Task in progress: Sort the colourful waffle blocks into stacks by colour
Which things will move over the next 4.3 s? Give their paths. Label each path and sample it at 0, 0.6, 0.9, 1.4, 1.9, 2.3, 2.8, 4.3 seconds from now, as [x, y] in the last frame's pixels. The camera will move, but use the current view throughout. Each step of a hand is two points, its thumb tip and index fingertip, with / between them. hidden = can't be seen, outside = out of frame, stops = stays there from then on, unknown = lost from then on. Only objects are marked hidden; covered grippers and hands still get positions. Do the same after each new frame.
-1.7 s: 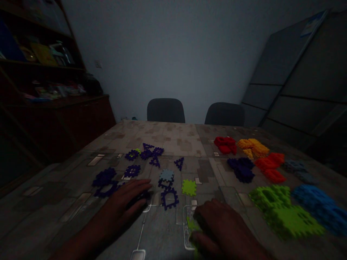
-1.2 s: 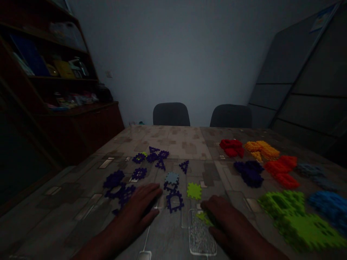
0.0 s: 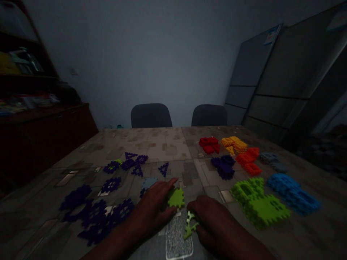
green triangle waffle block: [190, 225] [242, 219] [258, 185] stops
green square waffle block: [176, 197] [183, 204] [186, 205] [185, 206] [185, 206] [185, 207] [193, 206] [267, 207]
left hand: [172, 208]/[177, 179] [175, 210]/[179, 185] [177, 209]/[182, 186] [175, 212]/[181, 188] [175, 212]/[181, 190] [175, 213]/[183, 191] [183, 213]/[189, 186] [199, 207]/[210, 192]
right hand: [203, 230]/[189, 220] [254, 220]/[239, 197] [271, 185]/[256, 172] [266, 182]/[250, 169] [268, 181]/[252, 168] [264, 194]/[245, 173] [264, 185]/[251, 168] [272, 214]/[272, 195]

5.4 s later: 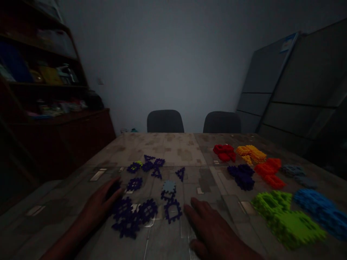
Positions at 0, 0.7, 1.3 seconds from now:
grey square waffle block: [169, 186] [169, 186] [174, 197]
purple open-frame waffle block: [173, 211] [191, 211] [192, 213]
purple four-pane waffle block: [147, 210] [160, 219] [160, 223]
purple four-pane waffle block: [123, 208] [141, 237] hidden
left hand: [119, 188]/[119, 179] [155, 199]/[158, 182] [173, 204]/[174, 179]
right hand: [200, 248]/[184, 208] [203, 224]/[191, 214] [198, 217]/[193, 218]

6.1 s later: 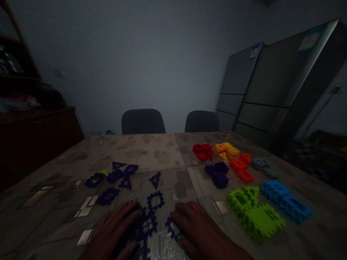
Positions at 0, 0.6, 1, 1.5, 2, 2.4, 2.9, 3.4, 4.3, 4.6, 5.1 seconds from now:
purple open-frame waffle block: [175, 226] [182, 230] [183, 224] [184, 224] [182, 226] [182, 227] [182, 226] [182, 225] [181, 232] stops
purple solid square waffle block: hidden [134, 213] [133, 216] [133, 218] [131, 221] [131, 222] [130, 224] [127, 229] [122, 231] hidden hidden
left hand: [129, 235]/[136, 211] [124, 220]/[131, 205] [126, 223]/[131, 204] [127, 226]/[134, 206] [128, 227]/[135, 207] [130, 233]/[137, 207] [131, 228]/[138, 211] [126, 220]/[134, 209] [110, 236]/[125, 205] [138, 231]/[139, 198] [134, 228]/[144, 194]
right hand: [182, 246]/[168, 219] [185, 252]/[173, 215] [189, 241]/[177, 206] [193, 240]/[177, 205] [193, 241]/[177, 203] [192, 244]/[176, 209] [192, 242]/[174, 202] [193, 240]/[175, 202] [191, 247]/[174, 208] [190, 247]/[174, 210] [190, 249]/[174, 211]

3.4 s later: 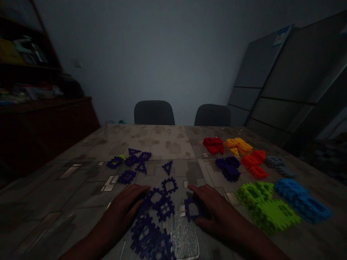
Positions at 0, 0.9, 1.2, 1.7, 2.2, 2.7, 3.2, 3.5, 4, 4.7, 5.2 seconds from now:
purple open-frame waffle block: [194, 209] [192, 214] [192, 215] [191, 216] [203, 200] [200, 200] [193, 211] [188, 218] [192, 220] [193, 222] [197, 214]
purple arch-hole waffle block: [156, 197] [156, 197] [156, 198] [158, 196] [183, 214] [183, 214] [183, 215] [185, 219] [191, 221] [192, 223] [196, 215]
purple round-hole waffle block: hidden hidden hidden hidden hidden hidden hidden hidden hidden [125, 204] [135, 210]
left hand: [143, 198]/[150, 190] [131, 209]/[143, 185] [154, 208]/[154, 181] [150, 205]/[159, 178] [168, 203]/[184, 186] [141, 198]/[149, 187] [143, 200]/[151, 188] [133, 235]/[154, 204] [135, 247]/[158, 210] [122, 211]/[135, 184] [140, 219]/[149, 183]
right hand: [203, 222]/[187, 188] [201, 228]/[186, 193] [200, 228]/[185, 195] [200, 229]/[185, 196] [210, 211]/[197, 186] [208, 212]/[192, 182] [195, 236]/[178, 198] [192, 236]/[179, 200] [195, 238]/[181, 200] [201, 238]/[182, 201] [205, 224]/[187, 192]

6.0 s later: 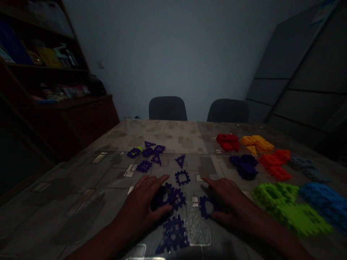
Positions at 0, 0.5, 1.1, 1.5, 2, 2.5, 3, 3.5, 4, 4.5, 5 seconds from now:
purple four-pane waffle block: [159, 215] [159, 215] [159, 215] [159, 215] [159, 215] [159, 215] [159, 215] [159, 215] [157, 210] [152, 207] [156, 218]
purple solid square waffle block: [159, 193] [157, 193] [155, 193] [155, 193] [156, 192] [154, 192] [152, 185] stops
purple round-hole waffle block: [164, 196] [167, 199] [207, 204] stops
left hand: [168, 204]/[169, 177] [171, 207]/[171, 179] [212, 216]/[208, 177] [167, 186]/[168, 170] [150, 187]/[153, 176] [147, 199]/[156, 180] [145, 189]/[155, 178] [147, 218]/[171, 202] [148, 223]/[163, 198] [142, 220]/[158, 192] [164, 201]/[171, 190]
right hand: [216, 212]/[202, 180] [212, 221]/[198, 184] [229, 181]/[218, 166] [213, 206]/[207, 176] [213, 218]/[200, 183] [218, 219]/[199, 190] [219, 216]/[201, 188] [217, 211]/[203, 186] [218, 205]/[204, 187] [219, 202]/[204, 189] [217, 201]/[204, 187]

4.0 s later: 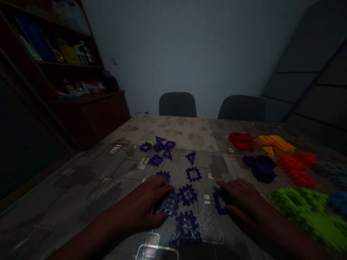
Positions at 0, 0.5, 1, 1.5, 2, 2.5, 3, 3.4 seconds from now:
purple four-pane waffle block: [188, 194] [188, 194] [188, 194] [191, 195] [169, 199] [168, 199] [165, 203] [162, 206]
purple four-pane waffle block: [169, 203] [165, 199] [169, 210] [168, 209] [167, 208] [167, 208] [163, 209] [160, 210]
left hand: [161, 214]/[175, 192] [155, 210]/[170, 186] [176, 195]/[182, 185] [192, 202]/[196, 190] [161, 208]/[168, 185] [165, 213]/[175, 185] [155, 209]/[165, 186] [147, 218]/[167, 194]

